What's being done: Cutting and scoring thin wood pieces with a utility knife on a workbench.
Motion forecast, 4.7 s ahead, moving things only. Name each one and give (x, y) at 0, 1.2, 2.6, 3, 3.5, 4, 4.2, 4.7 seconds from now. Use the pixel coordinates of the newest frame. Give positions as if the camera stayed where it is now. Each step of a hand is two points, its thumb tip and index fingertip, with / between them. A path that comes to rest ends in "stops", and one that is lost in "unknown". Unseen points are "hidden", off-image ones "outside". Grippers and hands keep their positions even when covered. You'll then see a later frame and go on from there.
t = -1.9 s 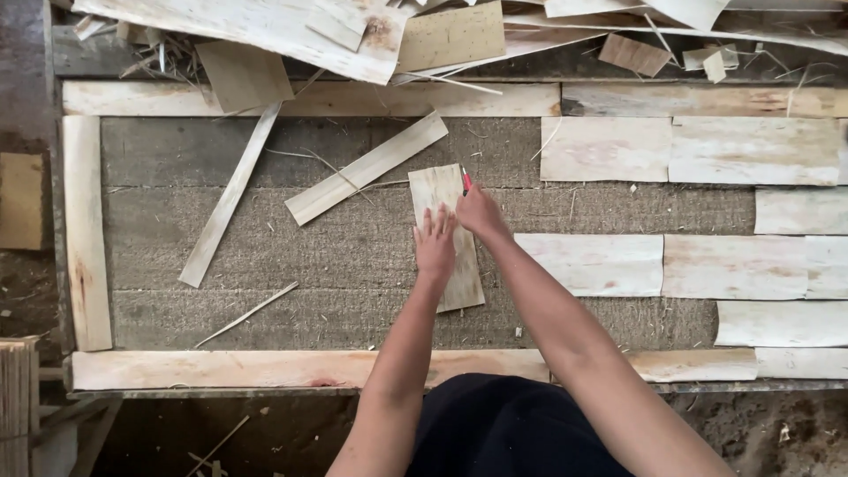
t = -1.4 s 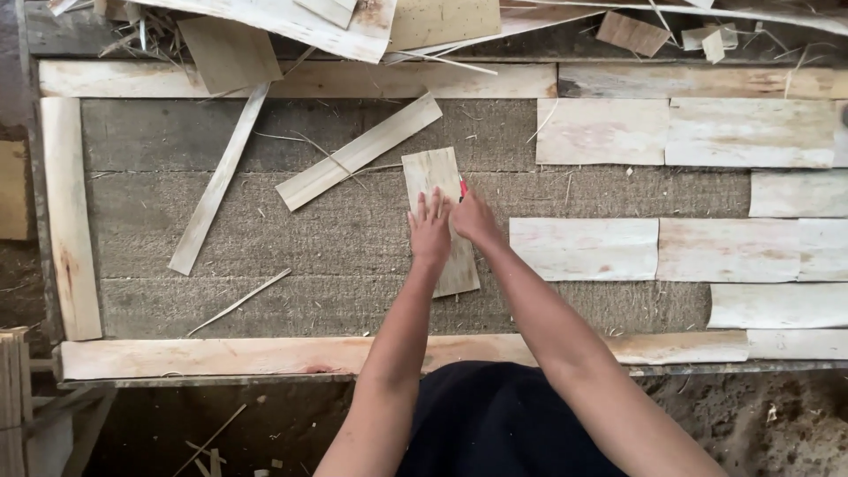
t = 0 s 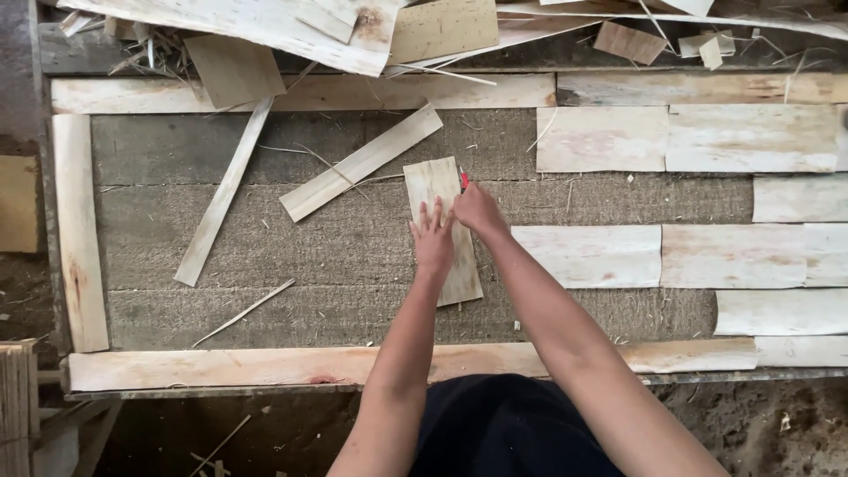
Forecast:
red utility knife: (465, 182) (469, 219) (466, 212) (471, 225) (483, 234) (468, 195) (462, 197) (466, 214)
left hand: (445, 239)/(456, 212) (446, 236)/(458, 216) (447, 253)/(457, 217) (445, 245)/(456, 215) (446, 249)/(456, 215) (449, 254)/(458, 217) (450, 255)/(456, 219) (445, 249)/(456, 216)
right hand: (458, 200)/(467, 198) (458, 237)/(469, 233) (457, 222)/(466, 219) (463, 242)/(473, 233) (469, 252)/(478, 250) (456, 216)/(466, 214) (450, 217)/(461, 213) (454, 227)/(466, 224)

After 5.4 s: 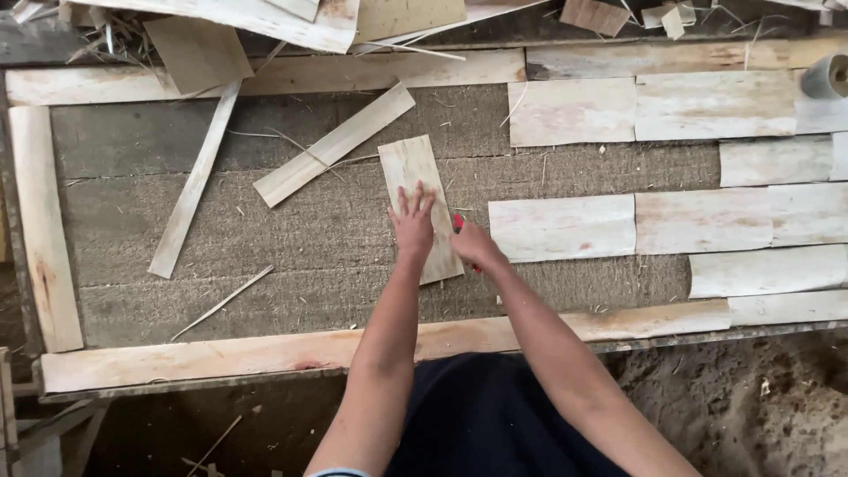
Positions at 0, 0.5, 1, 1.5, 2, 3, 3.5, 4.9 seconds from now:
red utility knife: (458, 223) (444, 173) (439, 175) (448, 204) (457, 236) (458, 197) (445, 183) (461, 255)
left hand: (424, 229)/(434, 193) (435, 238)/(434, 196) (432, 237)/(436, 196) (426, 229)/(436, 195) (423, 223)/(435, 195) (439, 244)/(435, 202) stops
right hand: (447, 241)/(455, 247) (433, 191)/(445, 191) (426, 196)/(437, 195) (438, 222)/(448, 220) (447, 249)/(457, 244) (447, 216)/(454, 214) (435, 205)/(442, 206) (454, 271)/(463, 266)

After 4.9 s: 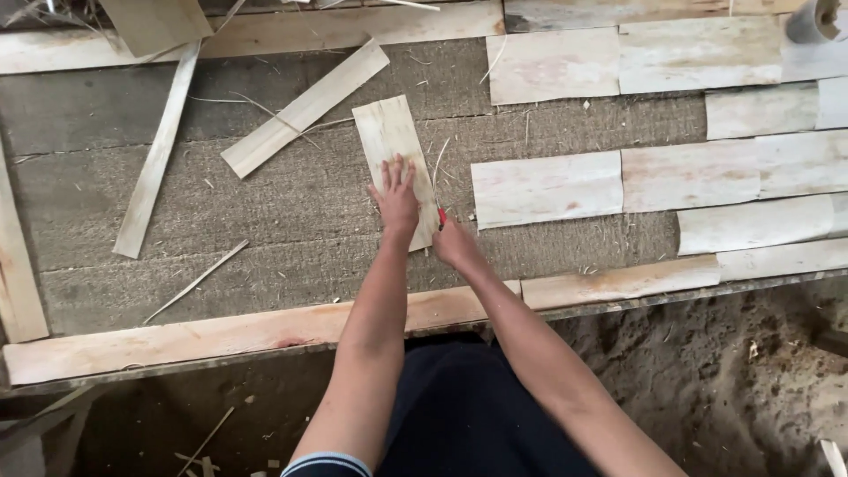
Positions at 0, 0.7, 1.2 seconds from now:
red utility knife: (441, 217) (452, 249) (462, 277)
left hand: (419, 209)/(414, 164) (418, 208)/(414, 164) (404, 212)/(380, 164)
right hand: (433, 233)/(444, 229) (443, 264)/(453, 258) (452, 291)/(459, 280)

